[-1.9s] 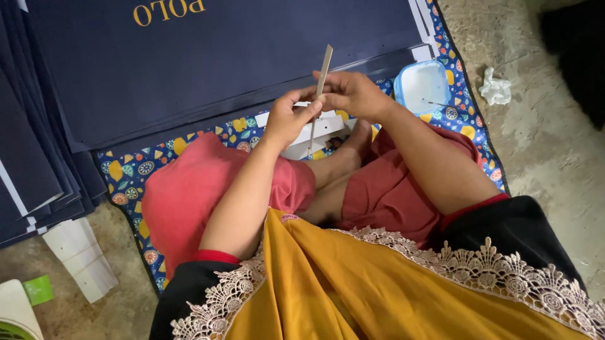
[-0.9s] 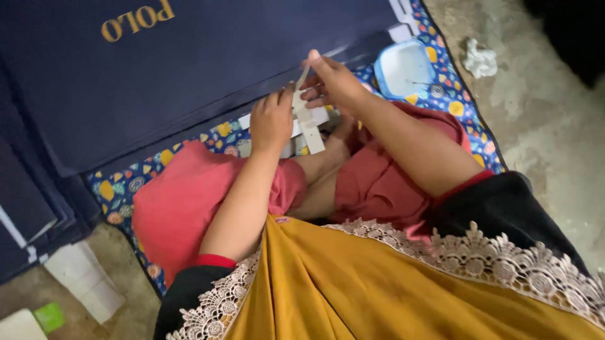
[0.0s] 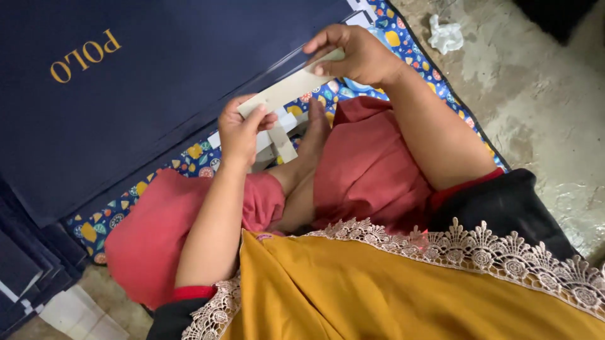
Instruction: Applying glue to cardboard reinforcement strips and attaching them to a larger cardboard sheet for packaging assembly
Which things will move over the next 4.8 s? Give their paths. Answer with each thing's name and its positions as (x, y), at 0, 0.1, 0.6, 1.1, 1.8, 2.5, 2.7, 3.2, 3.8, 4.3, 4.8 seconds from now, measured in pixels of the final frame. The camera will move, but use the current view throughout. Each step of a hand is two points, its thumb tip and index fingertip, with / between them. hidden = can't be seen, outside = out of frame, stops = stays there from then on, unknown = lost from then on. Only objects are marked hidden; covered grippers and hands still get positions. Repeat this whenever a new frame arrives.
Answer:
beige cardboard strip with two holes: (288, 87) (285, 85) (247, 86) (291, 117) (293, 117) (293, 117) (293, 117) (293, 117) (293, 117) (294, 112) (262, 110)
large navy POLO cardboard sheet with pale back: (132, 71) (132, 71) (132, 71) (132, 71) (146, 46) (115, 68) (86, 59) (83, 75) (147, 75) (143, 73) (143, 73)
left hand: (262, 105)/(259, 98) (254, 103)/(249, 95) (229, 114)/(224, 111) (268, 134)/(269, 129) (262, 92)/(257, 70) outside outside (109, 137)/(83, 155) (152, 140)/(131, 143) (283, 123)/(265, 129) (266, 126)/(249, 130)
right hand: (313, 71)/(307, 52) (330, 60)/(323, 36) (401, 55)/(398, 47) (306, 24)/(307, 28) (286, 72)/(285, 64) (252, 75)/(244, 49) (259, 67)/(246, 27) (210, 25)/(174, 17) (242, 97)/(225, 65) (293, 56)/(287, 46) (401, 65)/(414, 53)

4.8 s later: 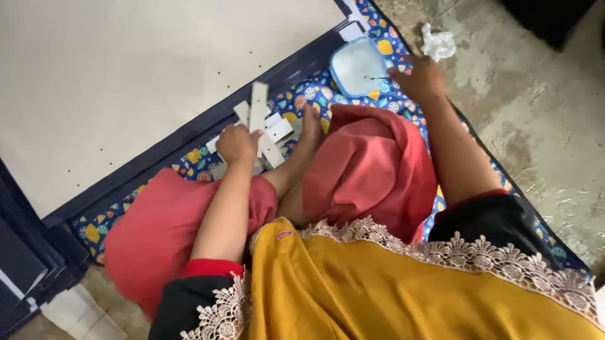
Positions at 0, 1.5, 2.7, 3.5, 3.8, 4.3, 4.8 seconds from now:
beige cardboard strip with two holes: (257, 115) (262, 103) (264, 100) (272, 98) (273, 97) (265, 95) (248, 82)
small metal glue spoon: (378, 78) (374, 73) (346, 75) (336, 58) (331, 59) (337, 56) (323, 39)
left hand: (260, 130)/(244, 135) (264, 130)/(264, 120) (264, 128)/(266, 119) (264, 126)/(267, 115) (263, 125)/(265, 114) (258, 124)/(262, 111) (246, 113)/(236, 97)
right hand: (390, 70)/(403, 58) (378, 69)/(378, 66) (353, 62)/(354, 64) (344, 43)/(343, 49) (337, 50)/(336, 52) (345, 39)/(348, 47) (349, 17)/(350, 20)

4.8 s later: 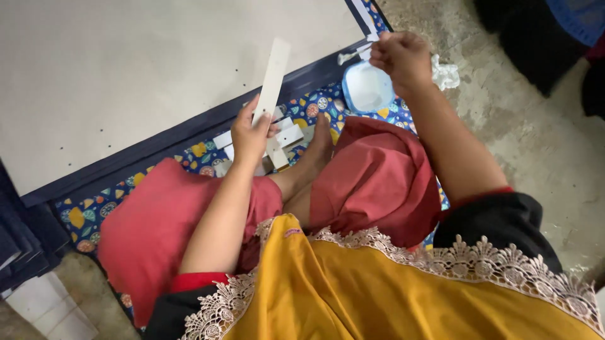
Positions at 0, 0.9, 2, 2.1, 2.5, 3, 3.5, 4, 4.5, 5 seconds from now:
beige cardboard strip with two holes: (271, 83) (245, 69) (370, 113) (399, 133) (408, 161) (408, 173) (410, 174) (408, 174) (318, 105) (309, 96)
small metal glue spoon: (355, 54) (265, 51) (388, 110) (417, 136) (429, 184) (436, 182) (425, 179) (445, 175) (369, 93) (364, 93)
left hand: (267, 113)/(259, 96) (230, 109)/(225, 84) (340, 139)/(347, 115) (368, 158)/(373, 133) (384, 183)/(381, 166) (377, 188)/(380, 173) (375, 188)/(379, 173) (371, 186)/(376, 171) (300, 138)/(292, 126) (291, 131)/(283, 120)
right hand: (383, 37)/(383, 40) (286, 46)/(297, 47) (411, 106)/(414, 106) (444, 137)/(448, 140) (445, 193)/(455, 197) (453, 184)/(461, 191) (439, 190)/(442, 197) (486, 173)/(485, 189) (374, 88)/(375, 88) (370, 88)/(371, 88)

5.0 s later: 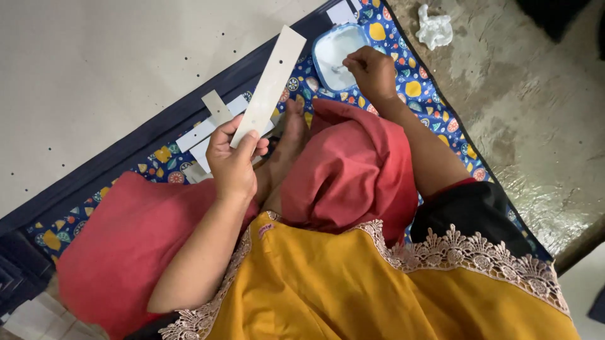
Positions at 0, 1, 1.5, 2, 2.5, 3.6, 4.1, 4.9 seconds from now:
beige cardboard strip with two holes: (268, 88) (379, 175) (378, 172) (375, 171) (374, 174) (284, 99) (285, 94) (317, 90)
small metal glue spoon: (340, 67) (429, 169) (392, 200) (378, 218) (404, 184) (336, 64) (345, 62) (343, 95)
left hand: (253, 132)/(243, 120) (349, 198)/(349, 178) (343, 195)/(344, 176) (343, 194)/(344, 174) (342, 198)/(346, 179) (265, 141)/(259, 129) (265, 134)/(259, 120) (288, 134)/(285, 118)
right hand: (346, 60)/(348, 60) (461, 172)/(466, 175) (412, 205)/(418, 206) (395, 230)/(400, 231) (412, 202)/(417, 202) (343, 62)/(344, 61) (353, 60)/(353, 59) (375, 85)/(386, 86)

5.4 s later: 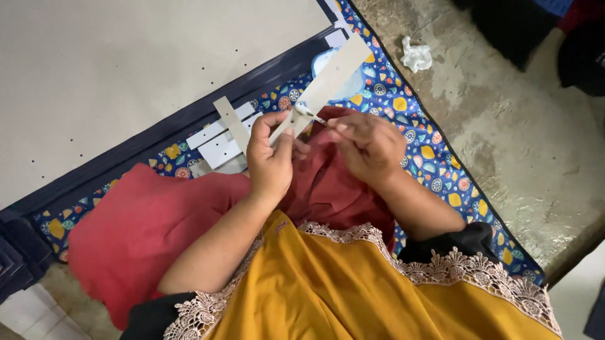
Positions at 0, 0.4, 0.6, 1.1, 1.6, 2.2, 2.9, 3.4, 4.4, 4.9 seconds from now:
beige cardboard strip with two holes: (320, 89) (303, 109) (309, 109) (316, 110) (324, 114) (337, 141) (206, 81) (283, 96) stops
beige cardboard strip with two holes: (234, 126) (234, 126) (234, 126) (234, 126) (234, 126) (234, 126) (234, 126) (234, 126) (244, 134) (246, 128)
small metal glue spoon: (314, 116) (329, 102) (335, 96) (313, 133) (336, 141) (382, 116) (315, 66) (332, 65) (357, 66) (335, 78)
left hand: (286, 132)/(286, 118) (284, 135)/(285, 122) (284, 137)/(289, 124) (287, 139)/(290, 124) (292, 141)/(296, 126) (310, 157)/(313, 145) (202, 95)/(195, 89) (270, 109)/(268, 103) (234, 115)/(218, 107) (235, 114)/(230, 112)
right hand: (329, 132)/(338, 129) (345, 113)/(353, 121) (352, 107)/(361, 109) (331, 148)/(340, 146) (361, 154)/(366, 160) (406, 128)/(416, 130) (352, 48)/(353, 58) (372, 47)/(373, 55) (377, 55)/(381, 57) (339, 75)/(340, 76)

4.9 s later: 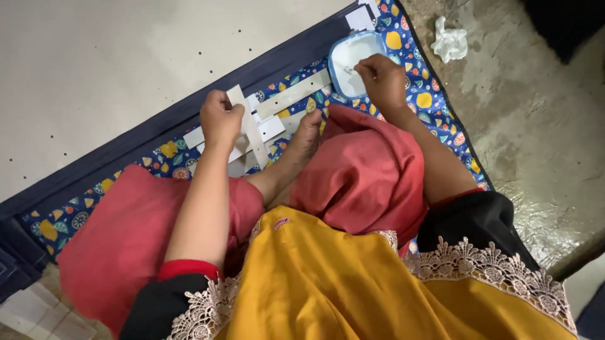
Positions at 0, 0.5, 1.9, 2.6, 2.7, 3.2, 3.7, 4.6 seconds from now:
beige cardboard strip with two holes: (249, 126) (269, 138) (277, 126) (299, 180) (301, 181) (304, 151) (298, 137) (268, 64)
beige cardboard strip with two holes: hidden hidden hidden hidden hidden (274, 136) (200, 134) (200, 134)
small metal glue spoon: (354, 70) (360, 68) (362, 80) hidden hidden hidden hidden (357, 82)
left hand: (236, 108)/(231, 106) (267, 132)/(283, 115) (294, 124)/(272, 90) (325, 165)/(307, 117) (324, 170)/(305, 121) (257, 123)/(257, 92) (273, 117)/(269, 91) (242, 108)/(237, 94)
right hand: (358, 66)/(359, 67) (386, 58)/(381, 62) (365, 82)/(370, 81) (310, 160)/(311, 121) (307, 164)/(308, 128) (328, 110)/(331, 101) (324, 120)/(329, 126) (358, 91)/(358, 88)

